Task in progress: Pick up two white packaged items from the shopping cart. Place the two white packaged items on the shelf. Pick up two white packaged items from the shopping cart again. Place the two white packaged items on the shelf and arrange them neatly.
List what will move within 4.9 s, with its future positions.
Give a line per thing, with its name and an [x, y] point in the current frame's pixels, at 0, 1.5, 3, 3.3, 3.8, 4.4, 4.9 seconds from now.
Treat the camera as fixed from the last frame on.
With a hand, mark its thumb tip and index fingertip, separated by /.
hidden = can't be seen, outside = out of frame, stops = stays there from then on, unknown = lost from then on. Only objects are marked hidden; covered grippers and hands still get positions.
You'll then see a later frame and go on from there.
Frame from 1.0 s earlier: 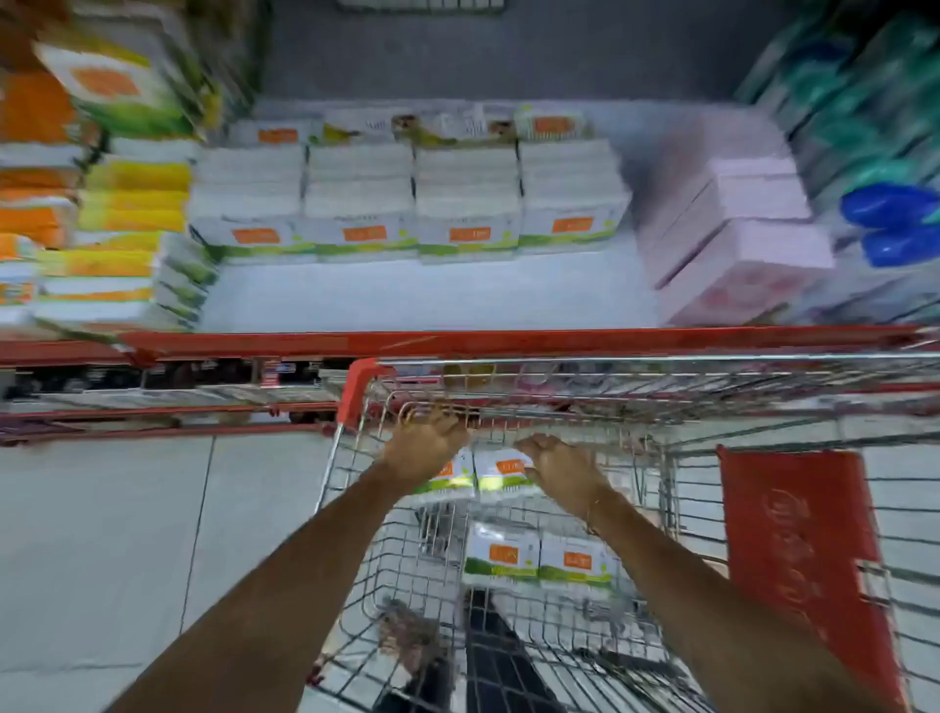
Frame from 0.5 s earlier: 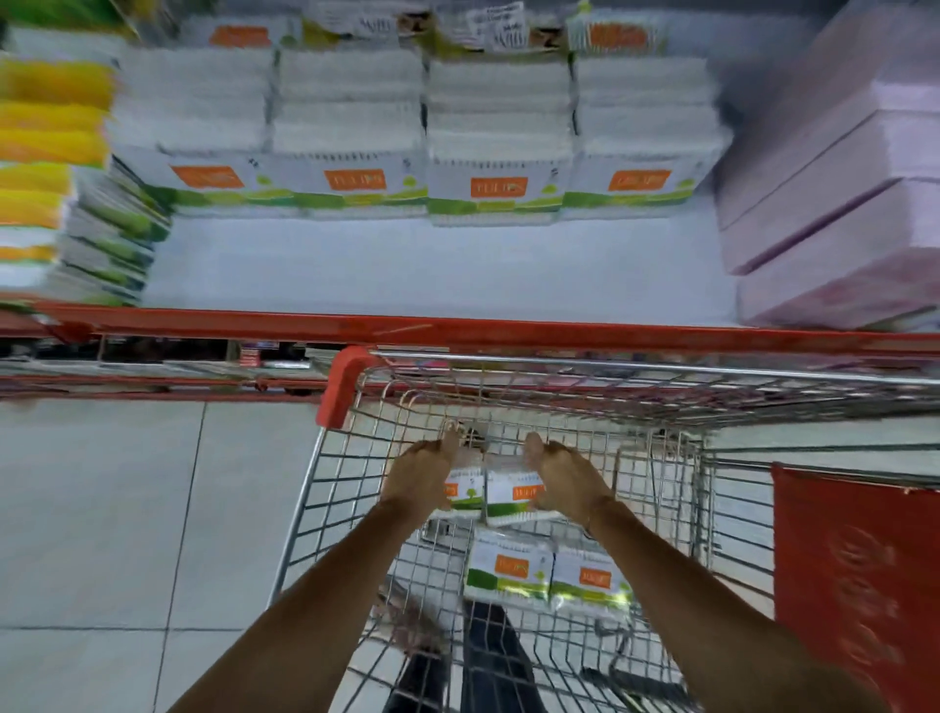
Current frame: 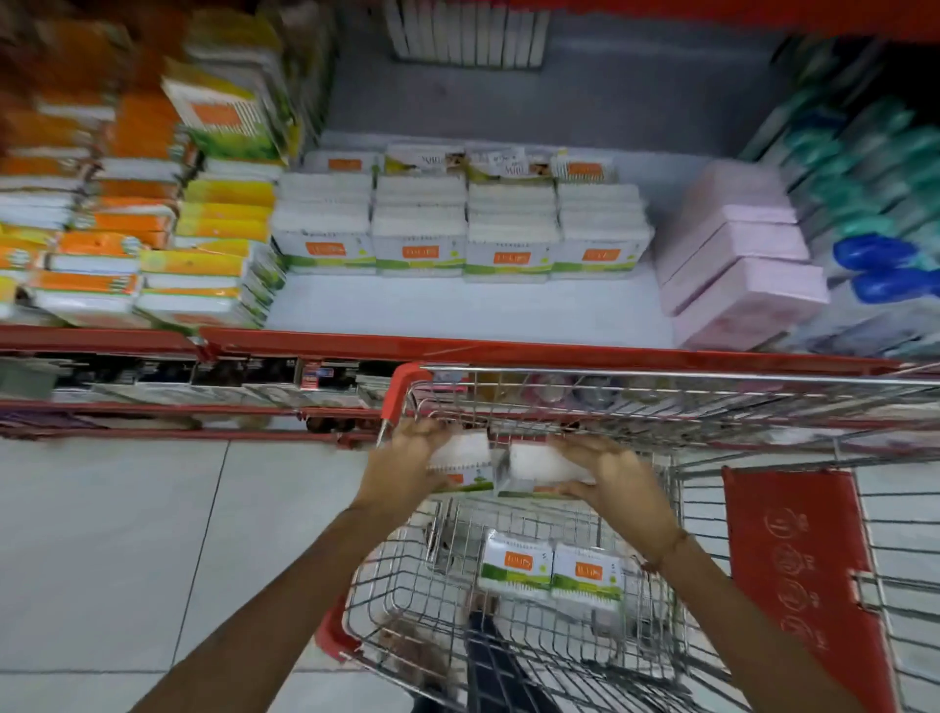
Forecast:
white cotton swab pack: [460, 462] [319, 300] [306, 298] [306, 298] [306, 298] [306, 298] [334, 308]
white cotton swab pack: [543, 468] [413, 307] [410, 303] [410, 303] [410, 303] [410, 303] [440, 312]
white cotton swab pack: [515, 563] [515, 563] [490, 530] [498, 434] [536, 300] [527, 313] [550, 323]
white cotton swab pack: [586, 575] [586, 575] [568, 525] [599, 410] [616, 300] [601, 315] [640, 329]
left hand: [462, 477]/[458, 416] [317, 319]/[318, 253] [477, 545]/[485, 491] [485, 453]/[490, 387] [518, 314]/[532, 253] [512, 321]/[523, 264] [321, 285]/[316, 309]
right hand: [553, 491]/[547, 435] [440, 325]/[440, 278] [575, 543]/[573, 492] [621, 448]/[619, 385] [637, 327]/[642, 265] [622, 333]/[623, 280] [447, 325]/[452, 323]

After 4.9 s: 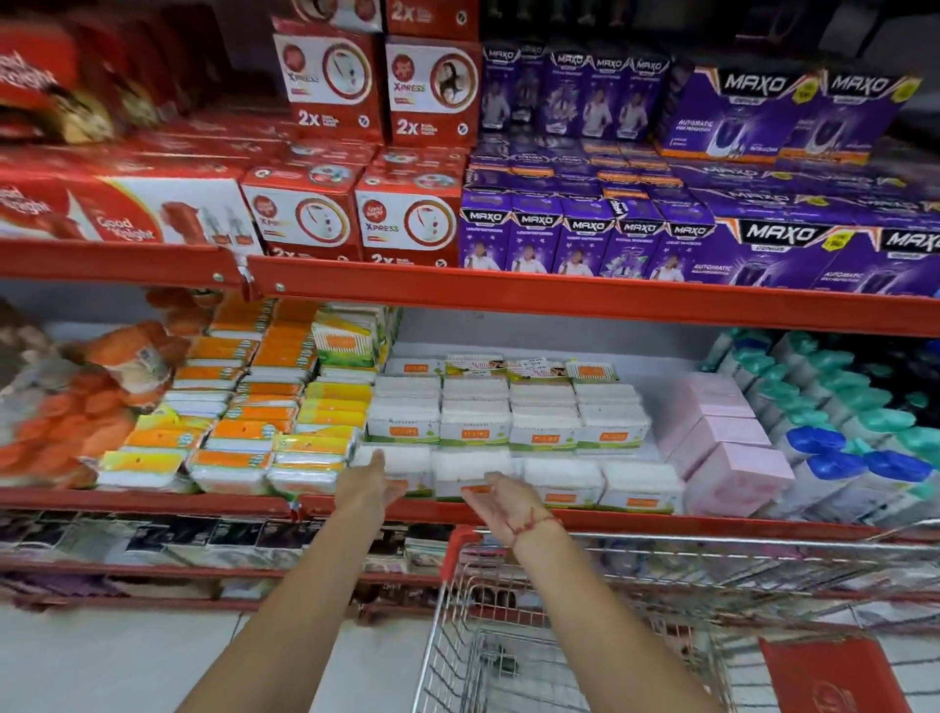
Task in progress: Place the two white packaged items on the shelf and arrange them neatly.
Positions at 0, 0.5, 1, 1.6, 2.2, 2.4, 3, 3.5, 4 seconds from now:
white cotton swab pack: [392, 469] [378, 433] stops
white cotton swab pack: [472, 472] [451, 434] stops
white cotton swab pack: [561, 481] [561, 481] [540, 475] [526, 442] stops
white cotton swab pack: [640, 487] [640, 487] [623, 477] [601, 444] stops
left hand: [384, 451]/[374, 470] [376, 424]/[373, 443] [498, 451]/[494, 481] [513, 431]/[507, 443] [436, 413]/[424, 380] [411, 436]/[398, 368] [412, 443]/[395, 387] [537, 447]/[513, 368] [545, 448]/[520, 376]
right hand: [479, 484]/[481, 481] [448, 439]/[449, 437] [571, 471]/[566, 497] [596, 437]/[589, 445] [457, 407]/[470, 377] [422, 436]/[450, 369] [416, 440]/[453, 374] [559, 437]/[581, 372] [565, 449]/[589, 381]

